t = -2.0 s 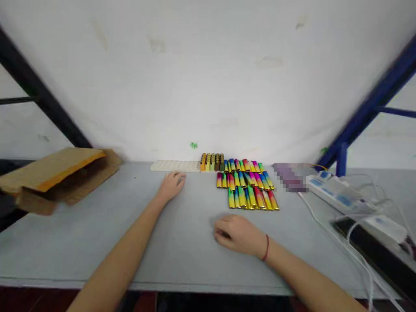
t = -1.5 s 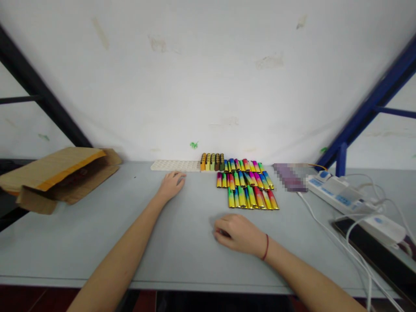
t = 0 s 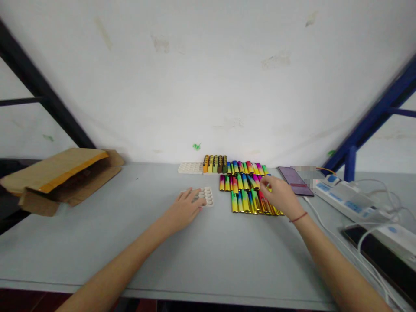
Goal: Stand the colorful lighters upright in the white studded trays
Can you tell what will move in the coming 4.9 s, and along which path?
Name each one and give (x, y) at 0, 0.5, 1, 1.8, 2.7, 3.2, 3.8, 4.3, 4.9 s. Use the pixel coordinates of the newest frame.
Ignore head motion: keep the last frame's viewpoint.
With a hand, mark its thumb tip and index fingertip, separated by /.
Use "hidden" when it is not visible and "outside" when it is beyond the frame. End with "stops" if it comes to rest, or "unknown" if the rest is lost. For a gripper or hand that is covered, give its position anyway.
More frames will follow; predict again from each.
white studded tray: (199, 197) (209, 200) (207, 201) (211, 204) (219, 202) stops
green and gold lighter: (235, 202) (235, 202) (234, 208) (239, 205) (267, 193) (263, 195) (252, 190) (210, 188) (207, 190)
left hand: (199, 206)/(203, 205) (210, 214)/(212, 198) (202, 210)/(204, 194) (198, 216)/(203, 194) (208, 213)/(209, 189) (208, 213)/(208, 188) (209, 215)/(208, 192) stops
right hand: (261, 184)/(261, 188) (232, 209)/(238, 205) (228, 220)/(235, 220) (240, 210)/(233, 202) (268, 181)/(266, 195) (264, 182)/(261, 195) (256, 176)/(253, 190) (212, 184)/(210, 181) (211, 187)/(206, 183)

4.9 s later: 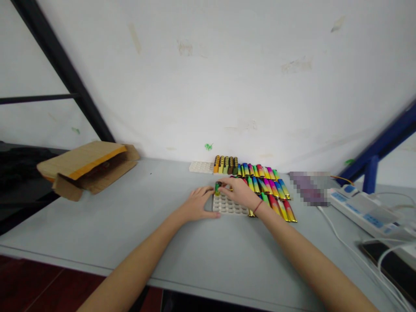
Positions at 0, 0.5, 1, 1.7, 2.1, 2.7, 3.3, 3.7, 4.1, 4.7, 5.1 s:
magenta and gold lighter: hidden (233, 181) (225, 181) (247, 181) (258, 192) (263, 193) (263, 195) (259, 193) (257, 192) (225, 189) (222, 191)
right hand: (222, 187)/(217, 183) (231, 182)/(235, 184) (227, 183)/(228, 184) (243, 184)/(243, 183) (260, 181)/(256, 197) (267, 182)/(263, 197) (265, 184)/(261, 199) (261, 182)/(257, 200) (260, 183)/(253, 195) (221, 192)/(222, 191) (221, 193)/(225, 188)

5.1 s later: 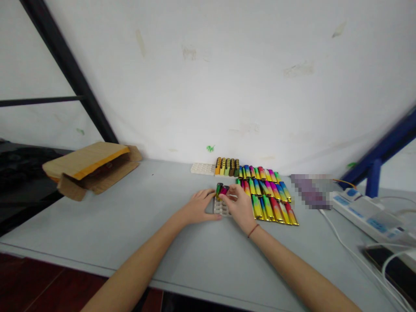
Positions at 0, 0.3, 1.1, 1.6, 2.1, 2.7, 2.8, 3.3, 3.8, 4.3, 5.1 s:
green and gold lighter: (257, 207) (257, 207) (257, 207) (257, 207) (258, 204) (254, 198) (254, 196) (265, 192) (267, 194) (267, 194) (226, 198)
right hand: (222, 194)/(226, 190) (218, 196)/(222, 195) (266, 186)/(270, 193) (264, 186)/(267, 190) (257, 199)/(261, 204) (250, 199)/(251, 197) (251, 197)/(251, 196) (262, 179)/(259, 194) (265, 183)/(263, 200) (266, 184)/(263, 199) (226, 200)/(224, 194)

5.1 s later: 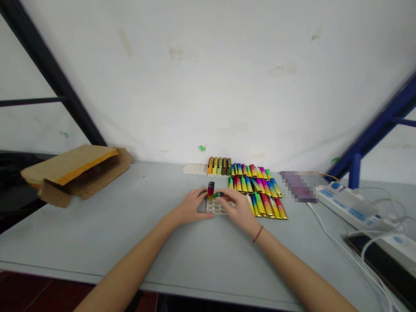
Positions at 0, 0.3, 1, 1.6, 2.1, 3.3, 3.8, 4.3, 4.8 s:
white studded tray: (222, 205) (219, 206) (223, 204) (218, 204) (228, 204) (229, 201) (229, 201) (226, 205) (222, 208)
blue and gold lighter: hidden hidden hidden (239, 203) (258, 178) (259, 191) (259, 189) (227, 195) (216, 198)
right hand: (218, 198)/(216, 193) (217, 200)/(213, 192) (233, 195)/(228, 190) (237, 203)/(243, 209) (254, 176)/(255, 179) (260, 181)/(258, 197) (262, 180)/(256, 193) (226, 199)/(223, 194) (219, 201)/(215, 194)

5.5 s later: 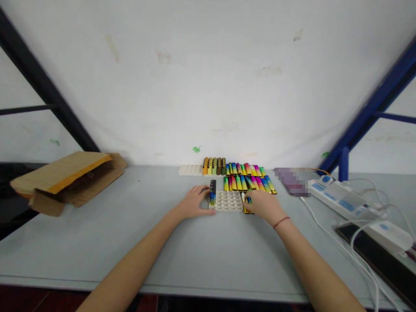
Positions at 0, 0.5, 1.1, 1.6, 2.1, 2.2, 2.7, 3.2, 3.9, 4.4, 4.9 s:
silver and gold lighter: (244, 201) (246, 205) (246, 208) (248, 187) (254, 188) (252, 189) (251, 191) (234, 196) (215, 202) stops
right hand: (245, 202)/(248, 202) (248, 215)/(243, 201) (247, 212)/(246, 207) (246, 177)/(245, 189) (253, 180)/(252, 195) stops

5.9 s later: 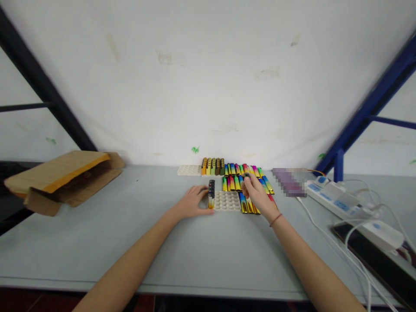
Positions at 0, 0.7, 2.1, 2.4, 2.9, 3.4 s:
green and gold lighter: (247, 180) (256, 187) (246, 186) (230, 182) (219, 187) (217, 187)
right hand: (244, 177)/(243, 180) (255, 176)/(255, 191) (246, 179)/(242, 184) (232, 185)/(230, 180) (222, 190)/(219, 182) (242, 184)/(233, 177)

